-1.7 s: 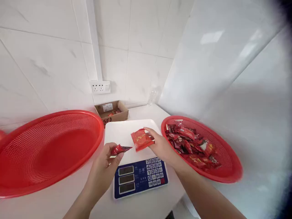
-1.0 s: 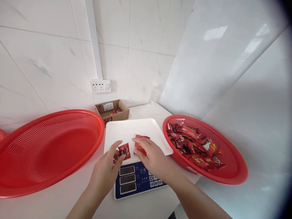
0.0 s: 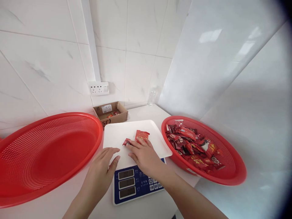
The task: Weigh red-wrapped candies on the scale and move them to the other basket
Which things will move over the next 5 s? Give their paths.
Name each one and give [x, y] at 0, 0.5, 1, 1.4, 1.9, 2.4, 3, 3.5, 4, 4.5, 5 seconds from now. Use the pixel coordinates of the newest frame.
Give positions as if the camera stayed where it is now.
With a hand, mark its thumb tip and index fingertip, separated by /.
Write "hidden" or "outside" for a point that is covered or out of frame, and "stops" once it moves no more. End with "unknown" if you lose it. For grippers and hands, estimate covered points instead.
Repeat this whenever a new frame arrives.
long red candy with white label: hidden hidden hidden [159, 145] [118, 153] [133, 163] [135, 154] stops
dark red candy with white lettering: hidden hidden hidden [168, 154] [149, 151] [148, 155] stops
left hand: [118, 156]/[120, 151] [119, 157]/[118, 150] [120, 159]/[119, 152] [132, 165]/[130, 150] [120, 155]/[121, 147] [128, 166]/[132, 164] [134, 173]/[138, 158] [124, 167]/[127, 150] [124, 167]/[128, 151] stops
right hand: [128, 153]/[123, 146] [181, 144]/[176, 133] [182, 140]/[174, 133] [171, 148]/[162, 144] [154, 157]/[146, 147] [143, 163]/[136, 158] [165, 159]/[158, 155] [183, 153]/[176, 139] [187, 139]/[182, 132] [185, 148]/[182, 140] [193, 139]/[188, 136]

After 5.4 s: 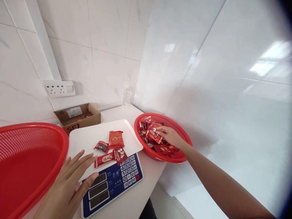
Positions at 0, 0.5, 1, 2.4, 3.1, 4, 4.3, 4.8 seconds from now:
slim dark red candy: hidden hidden hidden [155, 134] [118, 145] [114, 151] stops
left hand: [91, 175]/[95, 158] [94, 175]/[96, 158] [94, 176]/[98, 159] [95, 175]/[97, 159] [95, 175]/[97, 158] [64, 164]/[71, 156] [66, 165]/[72, 156] [116, 173]/[116, 158]
right hand: [159, 132]/[155, 131] [159, 132]/[155, 130] [164, 133]/[155, 131] [164, 135]/[160, 137] [125, 140]/[118, 141] [148, 148]/[146, 144] stops

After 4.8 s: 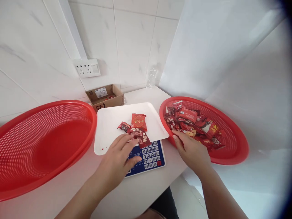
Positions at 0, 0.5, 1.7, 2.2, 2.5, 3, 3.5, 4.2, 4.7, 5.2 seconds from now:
large square red candy packet: [139, 122] [139, 122] [139, 122] [139, 122] [139, 122] [139, 122] [139, 122] [140, 127] [120, 120] [73, 147]
small red and black candy: [124, 127] [124, 127] [119, 129] [122, 137] [100, 146] [49, 165] stops
long red candy with white label: [125, 141] [125, 141] [125, 141] [128, 141] [112, 137] [75, 137] stops
dark red candy with white lettering: [144, 141] [144, 141] [144, 141] [144, 141] [144, 141] [144, 141] [143, 141] [141, 119] [114, 111] [70, 142]
slim dark red candy: [136, 133] [136, 131] [76, 145] [76, 145] [76, 145] [76, 145] [76, 145] [76, 145] hidden hidden
left hand: [138, 155]/[138, 141] [146, 143]/[153, 140] [116, 133]/[126, 123] [132, 146]/[127, 141] [111, 136]/[107, 139] [127, 138]/[128, 132] [141, 145]/[145, 141] [142, 120]/[140, 115] [120, 112]/[116, 108] [70, 132]/[68, 126]
right hand: [175, 136]/[172, 132] [175, 137]/[172, 131] [174, 139]/[171, 133] [174, 138]/[172, 133] [174, 138]/[172, 132] [174, 139]/[172, 132] [174, 139]/[172, 132] [173, 139]/[171, 132] [173, 141]/[171, 132] [172, 142]/[171, 131]

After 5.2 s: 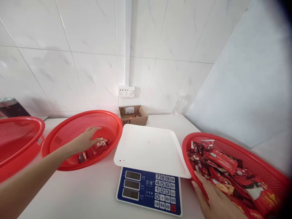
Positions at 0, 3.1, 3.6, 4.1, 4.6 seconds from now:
bright red candy with white logo: hidden hidden [180, 152] [143, 149] [143, 149]
maroon candy with white logo: hidden hidden [185, 138] [156, 135] [155, 149]
red packet with gold edges: hidden hidden [188, 158] [167, 163] [170, 179]
right hand: [195, 185]/[195, 171] [196, 154]/[197, 155] [182, 141]/[181, 141] [154, 141]/[154, 139] [151, 154]/[148, 146]

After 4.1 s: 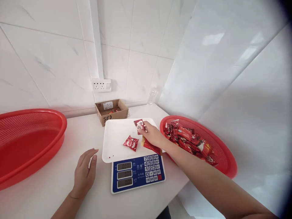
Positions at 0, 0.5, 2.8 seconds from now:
maroon candy with white logo: [140, 125] [140, 137] [142, 136]
red packet with gold edges: [152, 146] [156, 158] [144, 147]
right hand: [139, 130]/[139, 129] [138, 143]/[134, 136] [183, 132]/[178, 123]

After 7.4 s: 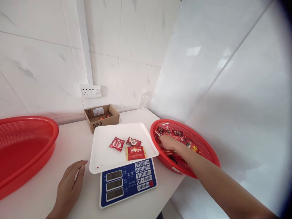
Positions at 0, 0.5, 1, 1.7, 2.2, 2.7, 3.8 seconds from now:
mostly empty red plastic basket: [22, 152] [22, 152] [22, 152] [22, 152] [22, 152] hidden [31, 170]
bright red candy with white logo: [117, 144] [117, 144] [117, 144] [117, 144] [117, 144] [117, 144] [88, 140]
bunch of red and gold candies: hidden [140, 152] [134, 147] stops

